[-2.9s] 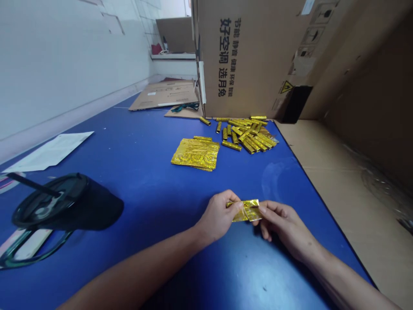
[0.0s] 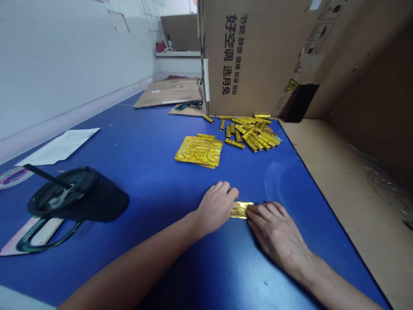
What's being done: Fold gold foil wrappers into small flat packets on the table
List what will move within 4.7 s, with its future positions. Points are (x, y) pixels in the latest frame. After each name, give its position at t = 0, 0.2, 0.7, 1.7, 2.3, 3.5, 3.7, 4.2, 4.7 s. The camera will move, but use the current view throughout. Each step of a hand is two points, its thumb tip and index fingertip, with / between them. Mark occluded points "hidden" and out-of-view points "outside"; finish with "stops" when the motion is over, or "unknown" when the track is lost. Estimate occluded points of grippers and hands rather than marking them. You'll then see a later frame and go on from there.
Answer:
left hand: (236, 202)/(235, 201) (232, 203)/(233, 207) (236, 218)/(239, 211) (236, 220)/(240, 211) (236, 219)/(240, 211) (232, 215)/(238, 211) (234, 222)/(238, 210) (245, 250)/(238, 209) unknown
right hand: (253, 220)/(244, 216) (253, 222)/(243, 212) (251, 222)/(243, 207) (250, 224)/(241, 206) (246, 232)/(240, 207) (249, 221)/(238, 209) (246, 235)/(238, 209) (244, 248)/(239, 210) (242, 248)/(240, 210)

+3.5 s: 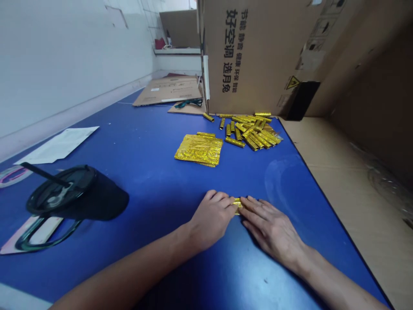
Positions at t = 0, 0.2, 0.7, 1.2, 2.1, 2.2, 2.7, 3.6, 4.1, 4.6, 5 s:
left hand: (233, 213)/(238, 209) (235, 220)/(238, 208) (245, 248)/(239, 208) unknown
right hand: (250, 220)/(238, 208) (247, 233)/(239, 208) (244, 246)/(240, 208) (242, 246)/(241, 209) (244, 246)/(240, 210) (242, 245)/(240, 209) (258, 213)/(250, 208) (254, 209)/(248, 211) (254, 205)/(250, 210) (253, 207)/(250, 211) (254, 218)/(248, 213)

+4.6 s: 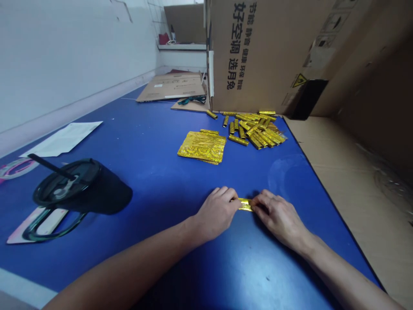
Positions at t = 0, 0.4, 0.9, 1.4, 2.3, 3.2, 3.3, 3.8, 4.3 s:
gold foil wrapper: (245, 204) (245, 204) (246, 207) (246, 210) (248, 210) (251, 212) (251, 212) (247, 210) (245, 210)
left hand: (236, 205)/(238, 209) (235, 211)/(240, 209) (242, 213)/(241, 216) (240, 221)/(245, 221) (245, 236)/(249, 226) (244, 226)/(255, 216) (242, 225)/(254, 216) (235, 214)/(238, 214) (236, 216)/(233, 212)
right hand: (256, 205)/(252, 209) (257, 216)/(251, 211) (254, 209)/(252, 210) (252, 208)/(246, 197) (259, 198)/(255, 189) (260, 211)/(256, 207) (260, 212)/(253, 204) (258, 214)/(249, 207) (258, 214)/(249, 206)

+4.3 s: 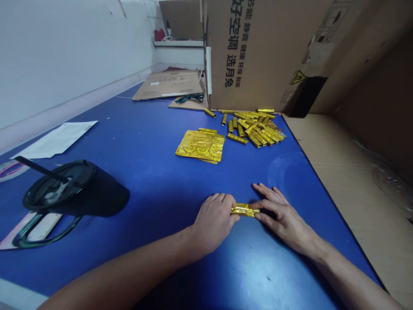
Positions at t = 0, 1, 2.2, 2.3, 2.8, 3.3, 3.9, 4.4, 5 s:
left hand: (236, 216)/(233, 212) (237, 208)/(232, 208) (238, 209)/(240, 211) (239, 210)/(241, 211) (239, 212)/(242, 211) (242, 213)/(252, 207) (241, 212)/(250, 207) (241, 212)/(248, 205) (247, 222)/(247, 204)
right hand: (258, 213)/(249, 205) (256, 213)/(250, 210) (257, 214)/(249, 208) (257, 214)/(249, 208) (260, 209)/(254, 198) (259, 205)/(256, 201) (259, 204)/(257, 204) (254, 221)/(249, 205) (246, 225)/(247, 202)

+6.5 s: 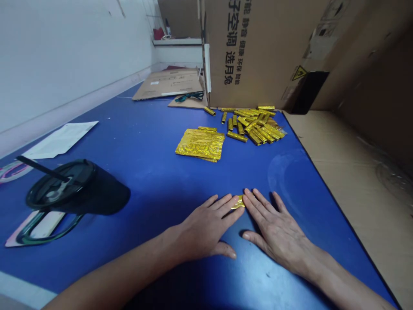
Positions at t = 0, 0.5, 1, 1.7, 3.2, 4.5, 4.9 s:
right hand: (244, 234)/(242, 198) (246, 221)/(242, 198) (249, 214)/(250, 213) (247, 210)/(249, 212) (247, 226)/(240, 207) (255, 247)/(250, 207) (254, 247)/(246, 207)

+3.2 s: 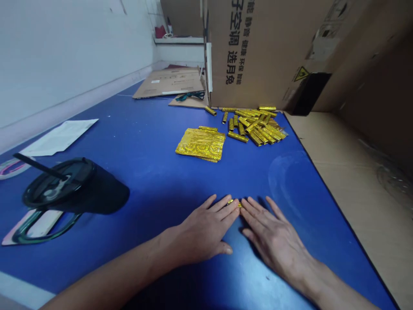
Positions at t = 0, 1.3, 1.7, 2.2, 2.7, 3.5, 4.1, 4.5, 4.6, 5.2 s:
gold foil wrapper: (237, 205) (243, 209) (243, 209) (238, 207) (238, 211) (242, 213) (243, 213) (243, 213) (245, 214) (246, 216)
left hand: (234, 252)/(241, 211) (234, 251)/(239, 209) (236, 263)/(239, 209) (223, 245)/(234, 207) (234, 218)/(234, 211) (241, 256)/(243, 223) (240, 257)/(242, 222) (241, 249)/(241, 224) (240, 241)/(239, 224) (236, 229)/(237, 224)
right hand: (248, 227)/(240, 208) (255, 249)/(250, 208) (254, 249)/(247, 208) (253, 249)/(245, 213) (257, 244)/(245, 211) (258, 243)/(249, 207) (254, 242)/(249, 207) (252, 235)/(249, 207) (254, 234)/(251, 212) (258, 225)/(254, 218)

